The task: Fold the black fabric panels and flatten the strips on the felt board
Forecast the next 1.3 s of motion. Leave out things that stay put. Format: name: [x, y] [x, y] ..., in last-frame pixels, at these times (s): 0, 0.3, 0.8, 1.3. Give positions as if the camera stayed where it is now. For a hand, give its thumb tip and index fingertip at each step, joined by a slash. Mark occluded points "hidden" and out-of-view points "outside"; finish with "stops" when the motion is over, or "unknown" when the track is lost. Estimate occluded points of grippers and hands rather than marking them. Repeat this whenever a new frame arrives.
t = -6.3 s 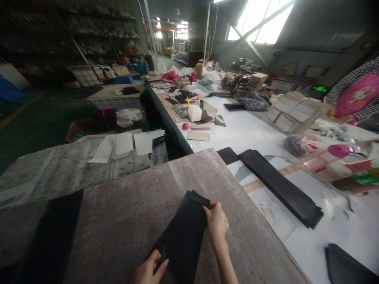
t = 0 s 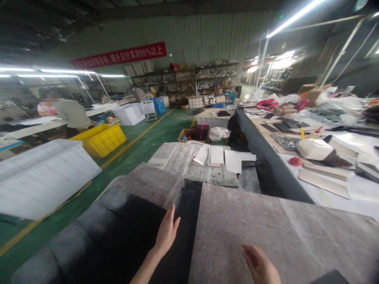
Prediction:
right hand: [245, 256]/[242, 254] [199, 207]/[196, 204] [197, 203]/[199, 205] [198, 204]/[198, 204]

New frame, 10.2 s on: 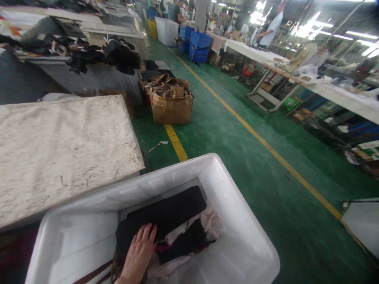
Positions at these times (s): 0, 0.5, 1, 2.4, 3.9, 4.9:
left hand: [148, 240]/[156, 226] [148, 239]/[154, 226] [147, 240]/[154, 226] [118, 251]/[119, 249] [119, 247]/[116, 247] [121, 238]/[119, 242]

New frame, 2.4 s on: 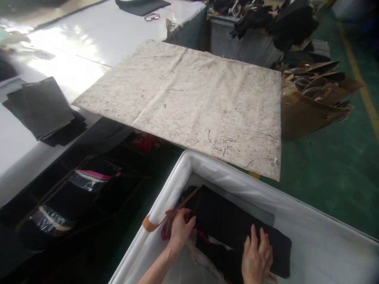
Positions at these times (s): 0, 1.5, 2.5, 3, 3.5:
black fabric panel: [238, 229] [236, 226] [238, 224] [243, 231] outside
left hand: [193, 216]/[191, 212] [196, 215]/[193, 211] [205, 215]/[200, 213] [221, 225]/[218, 212] unknown
right hand: [248, 238]/[254, 227] [248, 238]/[254, 226] [247, 236]/[253, 225] [242, 248]/[248, 232] outside

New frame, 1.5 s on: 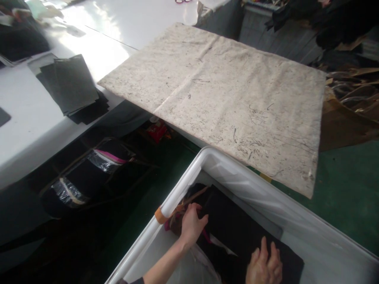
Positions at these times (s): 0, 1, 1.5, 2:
black fabric panel: [246, 235] [248, 233] [255, 243] outside
left hand: [205, 215]/[202, 210] [216, 217]/[210, 214] [236, 234]/[232, 218] unknown
right hand: [257, 249]/[266, 239] [257, 248]/[267, 238] [252, 259]/[259, 244] outside

